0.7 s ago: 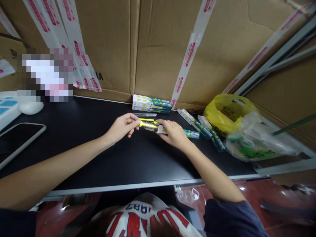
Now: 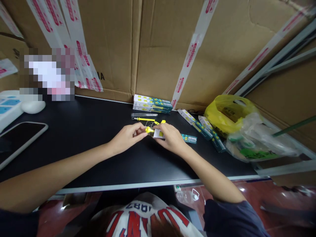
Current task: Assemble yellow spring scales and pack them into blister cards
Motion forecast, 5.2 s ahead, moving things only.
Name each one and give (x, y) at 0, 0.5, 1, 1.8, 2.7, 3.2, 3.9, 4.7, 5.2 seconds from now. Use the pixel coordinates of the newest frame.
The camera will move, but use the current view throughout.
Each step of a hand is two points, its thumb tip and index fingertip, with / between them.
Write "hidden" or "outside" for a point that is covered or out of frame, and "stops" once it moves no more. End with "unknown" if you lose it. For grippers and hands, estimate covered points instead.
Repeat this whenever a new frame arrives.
left hand: (148, 134)/(145, 135) (148, 136)/(143, 139) (148, 138)/(142, 141) (148, 139)/(142, 142) (146, 140)/(145, 138) (143, 133)/(147, 132) (147, 136)/(148, 134) (147, 139)/(148, 141) (149, 146)/(149, 139)
right hand: (155, 137)/(154, 130) (152, 141)/(151, 134) (152, 141)/(149, 134) (150, 141)/(148, 133) (151, 140)/(150, 130) (154, 139)/(151, 130) (151, 141)/(151, 131) (149, 144)/(148, 135) (151, 144)/(149, 129)

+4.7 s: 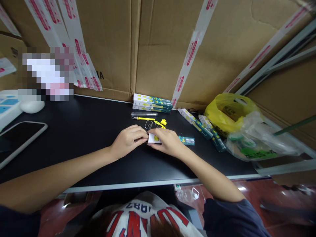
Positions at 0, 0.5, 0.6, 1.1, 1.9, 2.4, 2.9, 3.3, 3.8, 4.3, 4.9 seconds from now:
white and teal product box: (172, 140) (172, 139) (172, 139) (172, 139) (172, 139) (172, 139) (171, 139) (171, 140) (168, 143) (168, 141) (156, 128)
left hand: (147, 138)/(148, 141) (149, 145)/(149, 138) (149, 145)/(148, 137) (144, 138)/(149, 129) (147, 139)/(149, 137) (149, 137)/(147, 138) (148, 136)/(145, 136) (149, 137)/(146, 136) (149, 145)/(145, 137) (149, 143)/(145, 137) (137, 121)/(138, 122)
right hand: (149, 144)/(148, 134) (151, 143)/(149, 128) (151, 142)/(150, 127) (150, 143)/(151, 132) (151, 143)/(153, 133) (151, 144)/(153, 135) (151, 144)/(152, 135) (151, 144)/(152, 136) (148, 149)/(149, 142) (147, 149)/(148, 139) (171, 122)/(175, 129)

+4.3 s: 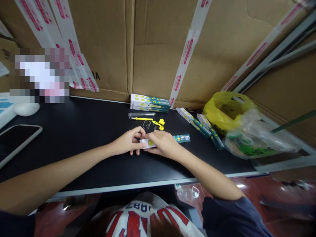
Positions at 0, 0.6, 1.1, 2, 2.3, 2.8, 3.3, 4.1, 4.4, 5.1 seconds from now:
white and teal product box: (166, 141) (154, 128) (149, 120) (156, 93) (154, 94) stops
yellow rod with spring: (143, 119) (143, 119) (143, 119) (143, 119) (143, 119) (143, 119) (145, 120) (142, 121) (139, 117) (141, 129)
left hand: (147, 144)/(143, 137) (135, 121)/(136, 122) (127, 112)/(129, 108) (134, 120)/(136, 113) (135, 120)/(137, 114) (135, 120)/(138, 115) (139, 125)/(143, 124) (134, 123)/(134, 122) (133, 119)/(132, 119) (134, 117)/(131, 119)
right hand: (145, 149)/(146, 139) (170, 122)/(173, 128) (163, 127)/(168, 121) (168, 99)/(171, 97) (166, 100)/(171, 95) (167, 98)/(174, 94) (164, 121)/(165, 122) (162, 126)/(161, 127) (161, 127)/(160, 127) (149, 140)/(150, 142)

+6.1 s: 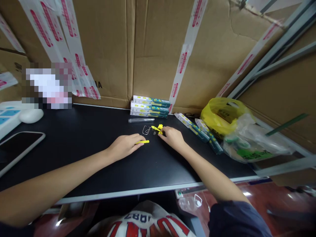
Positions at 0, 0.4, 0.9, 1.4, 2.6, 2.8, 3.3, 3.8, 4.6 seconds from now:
round yellow end cap: (160, 133) (156, 138) (151, 142) (149, 143) (144, 142) (142, 141) hidden hidden hidden
small metal hook: (147, 132) (147, 132) (147, 132) (147, 132) (147, 132) (147, 132) (147, 132) (146, 125) (146, 134)
left hand: (143, 144)/(145, 142) (143, 144)/(145, 142) (144, 146)/(146, 144) (144, 145)/(145, 144) (145, 146)/(145, 138) (145, 144)/(146, 139) (141, 142)/(142, 141) (140, 142)/(141, 142) (142, 141)/(140, 146)
right hand: (160, 135)/(163, 134) (157, 141)/(155, 138) (149, 146)/(151, 142) (150, 147)/(151, 143) (152, 140)/(150, 135) (152, 139)/(150, 135) (150, 138)/(150, 134) (146, 127)/(148, 128) (151, 138)/(153, 136)

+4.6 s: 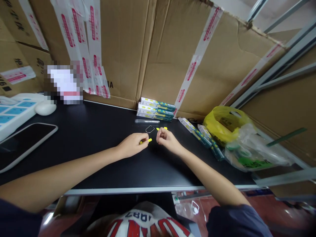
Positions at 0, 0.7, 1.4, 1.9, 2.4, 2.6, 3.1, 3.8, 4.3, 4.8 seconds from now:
yellow rod with spring: (143, 142) (141, 152) (141, 152) (142, 151) stops
small metal hook: (152, 135) (153, 147) (155, 145) hidden hidden hidden hidden hidden (154, 146) hidden
left hand: (149, 142)/(146, 146) (153, 143)/(149, 149) (153, 147)/(148, 151) (153, 147)/(150, 151) (153, 147)/(150, 152) (152, 147)/(150, 152) (152, 147)/(148, 153) (149, 148)/(148, 151) (150, 148)/(147, 153) (150, 148)/(145, 154)
right hand: (157, 140)/(159, 138) (152, 145)/(155, 147) (155, 148)/(155, 149) stops

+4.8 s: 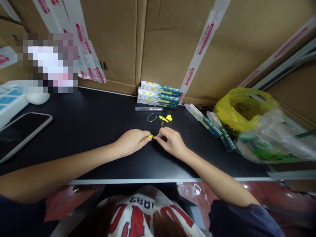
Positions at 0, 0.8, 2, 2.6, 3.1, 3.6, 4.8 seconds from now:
left hand: (151, 138)/(147, 145) (153, 137)/(151, 141) (151, 139)/(151, 145) (151, 139)/(147, 146) (152, 134)/(152, 132) (152, 135)/(149, 138) (155, 131)/(151, 139)

